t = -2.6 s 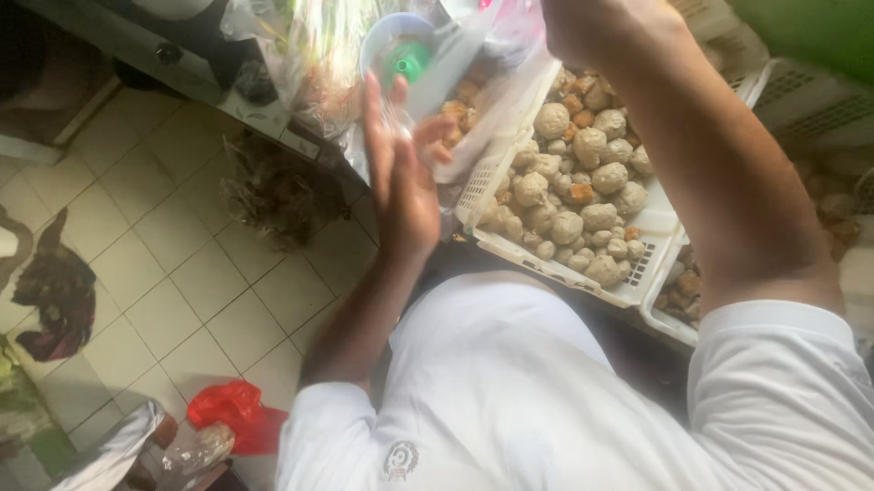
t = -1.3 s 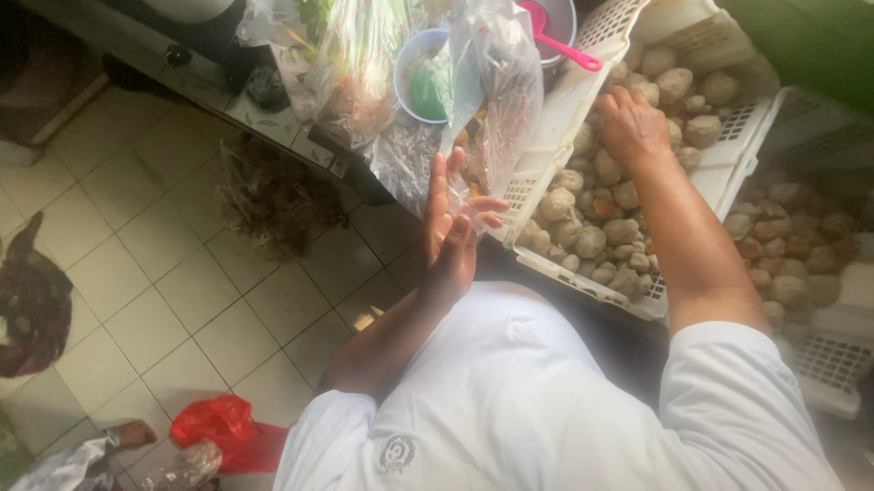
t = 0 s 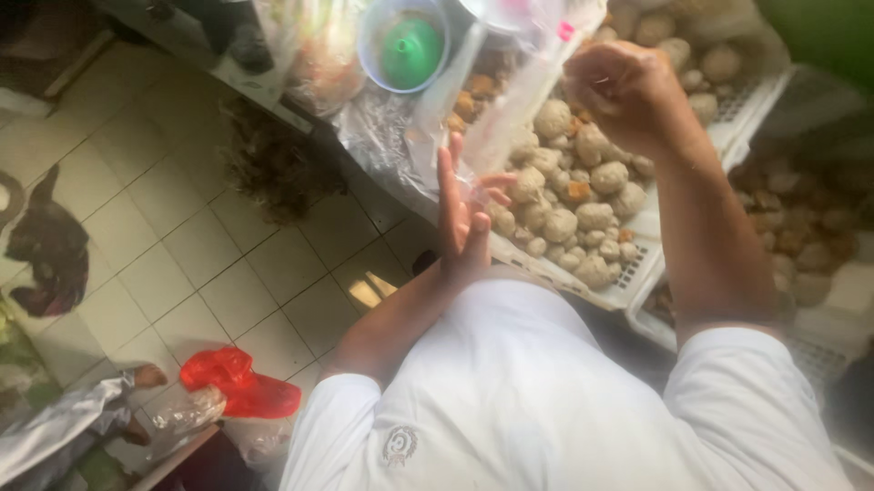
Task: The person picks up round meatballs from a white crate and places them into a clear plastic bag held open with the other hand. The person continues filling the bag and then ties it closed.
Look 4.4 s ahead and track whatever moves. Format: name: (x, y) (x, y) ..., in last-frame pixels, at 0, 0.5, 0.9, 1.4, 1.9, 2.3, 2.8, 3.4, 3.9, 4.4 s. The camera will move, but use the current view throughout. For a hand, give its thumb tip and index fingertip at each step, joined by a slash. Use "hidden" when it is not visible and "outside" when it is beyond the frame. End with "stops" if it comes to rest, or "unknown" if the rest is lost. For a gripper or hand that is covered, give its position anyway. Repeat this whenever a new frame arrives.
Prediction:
clear plastic bag: (489, 95) (497, 90) (515, 60) (503, 76) (509, 67) (505, 69) (504, 70) (501, 65) (515, 64) (515, 73)
left hand: (478, 218)/(436, 148) (482, 228)/(443, 154) (488, 227)/(452, 153) (484, 232)/(450, 155) (492, 234)/(455, 157) (489, 233)/(451, 155) (488, 234)/(450, 156) (495, 232)/(457, 155) stops
right hand: (570, 86)/(573, 71) (592, 192)/(590, 176) (522, 94)/(526, 73) (599, 117)/(590, 98) (558, 89)/(564, 64) (597, 71)/(598, 59) (594, 133)/(594, 119) (582, 105)/(587, 86) (607, 35)/(611, 39) (602, 113)/(605, 103)

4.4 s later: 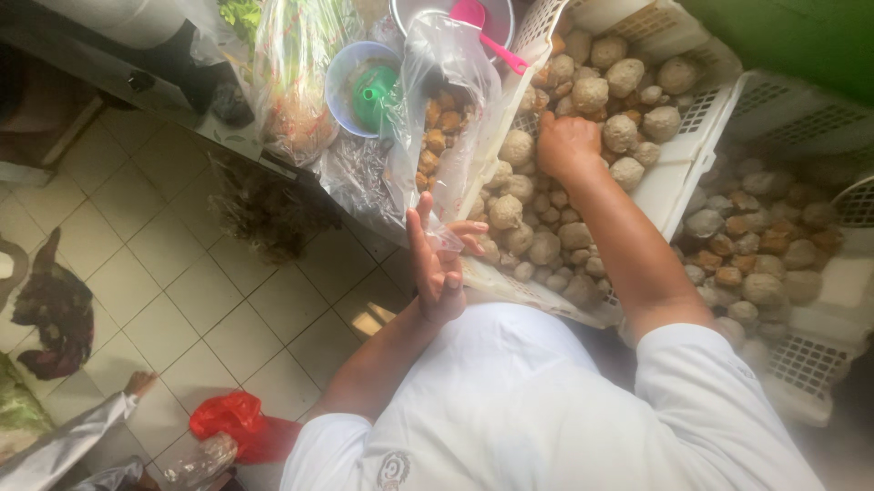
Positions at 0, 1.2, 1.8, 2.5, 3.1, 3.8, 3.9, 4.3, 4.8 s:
clear plastic bag: (442, 130) (436, 131) (435, 133) (439, 111) (433, 130) (441, 127) (443, 131) (441, 127) (437, 133)
right hand: (550, 138)/(552, 128) (533, 111)/(545, 93) (526, 71)/(533, 65) (460, 141)/(457, 125) (547, 65)/(549, 45) (541, 61)/(544, 49) (532, 76)/(535, 60) (551, 74)/(556, 64) (521, 61)/(527, 61)

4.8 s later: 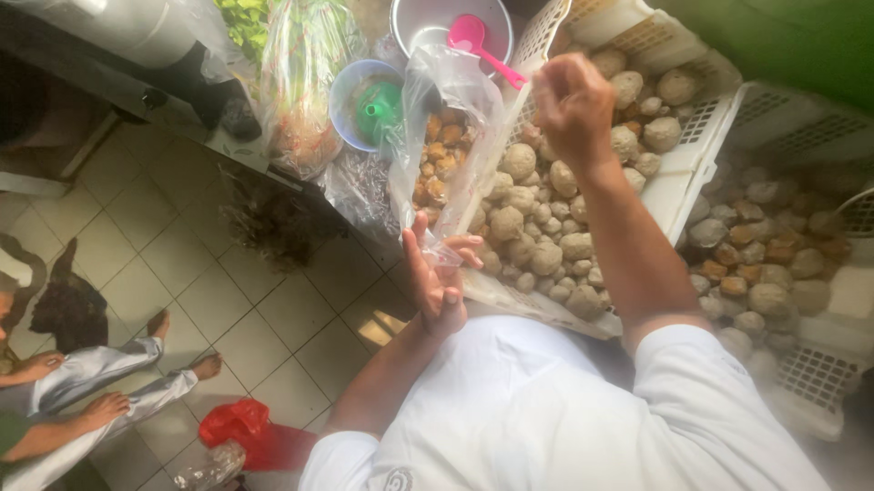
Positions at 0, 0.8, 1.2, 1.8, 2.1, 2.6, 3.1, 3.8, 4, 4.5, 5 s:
clear plastic bag: (442, 150) (448, 144) (461, 140) (458, 149) (464, 145) (457, 145) stops
left hand: (449, 291)/(404, 226) (458, 286)/(416, 219) (467, 274)/(410, 212) (472, 276)/(416, 224) (472, 278)/(414, 222) (468, 277)/(408, 224) (468, 270)/(410, 219) stops
right hand: (527, 79)/(533, 80) (545, 115)/(558, 102) (544, 118)/(549, 107) (561, 113)/(566, 98) (530, 138)/(534, 134) (618, 99)/(629, 87) (587, 137)/(608, 119) (496, 128)/(497, 126) (565, 94)/(581, 85) (551, 119)/(562, 101) (509, 127)/(518, 118)

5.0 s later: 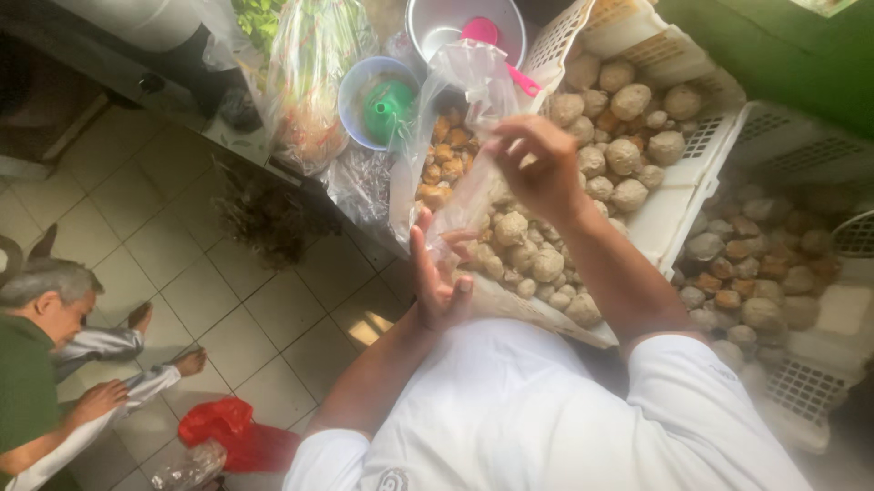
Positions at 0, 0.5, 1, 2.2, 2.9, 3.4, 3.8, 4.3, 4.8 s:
right hand: (506, 136)/(515, 128) (540, 95)/(552, 82) (482, 179)/(498, 161) (476, 181)/(487, 160) (550, 94)/(564, 81) (594, 76)/(603, 62) (525, 131)/(531, 124) (608, 111)/(642, 79) (645, 100)/(656, 85)

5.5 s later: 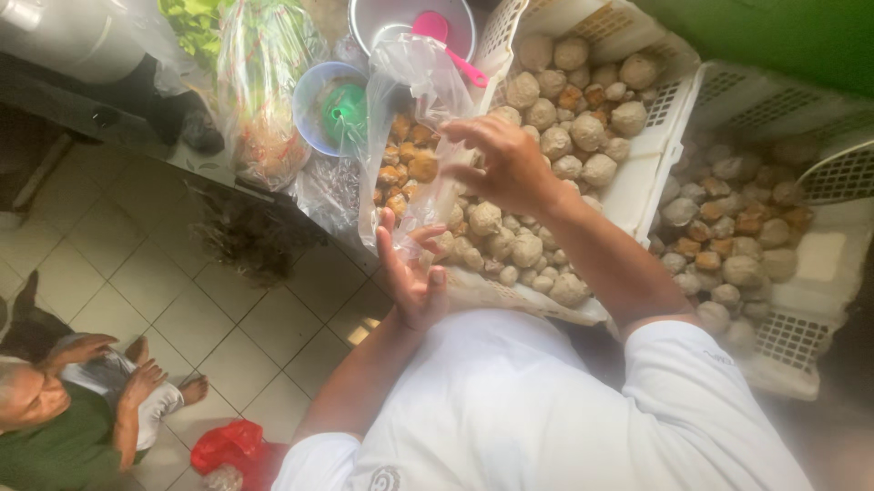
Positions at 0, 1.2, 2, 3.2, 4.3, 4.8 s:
clear plastic bag: (410, 150) (392, 154) (388, 158) (386, 150) stops
fried tofu piece: hidden hidden hidden hidden (416, 181) (460, 188)
left hand: (439, 271)/(378, 231) (421, 280)/(360, 234) (423, 273)/(361, 228) (427, 275)/(368, 227) stops
right hand: (465, 148)/(468, 129) (472, 112)/(474, 113) (570, 82)/(575, 66) (470, 224)/(465, 222) (423, 196)/(408, 175) (466, 213)/(460, 176)

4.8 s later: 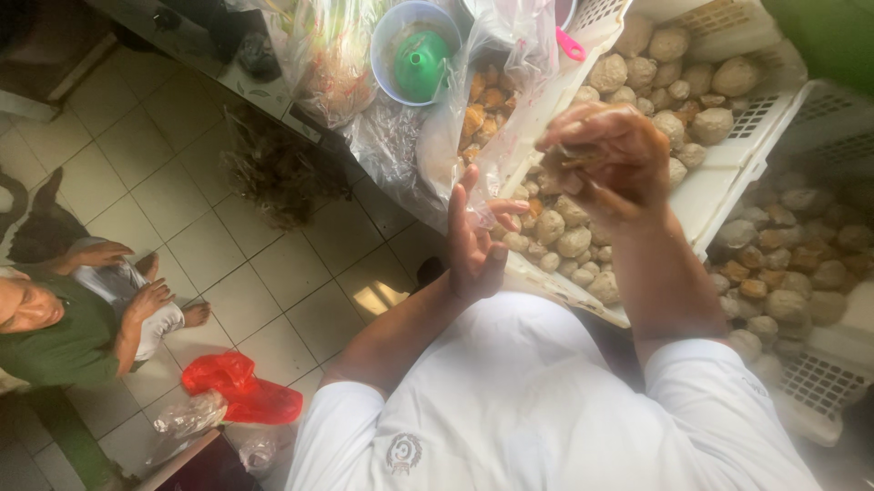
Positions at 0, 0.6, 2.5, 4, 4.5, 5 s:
clear plastic bag: (488, 102) (472, 109) (759, 121) (609, 99) (407, 69) (386, 76)
left hand: (499, 244)/(453, 185) (492, 242)/(448, 182) (705, 22)/outside outside/(595, 11) outside outside
right hand: (572, 184)/(584, 142) (503, 123)/(502, 124) outside unknown

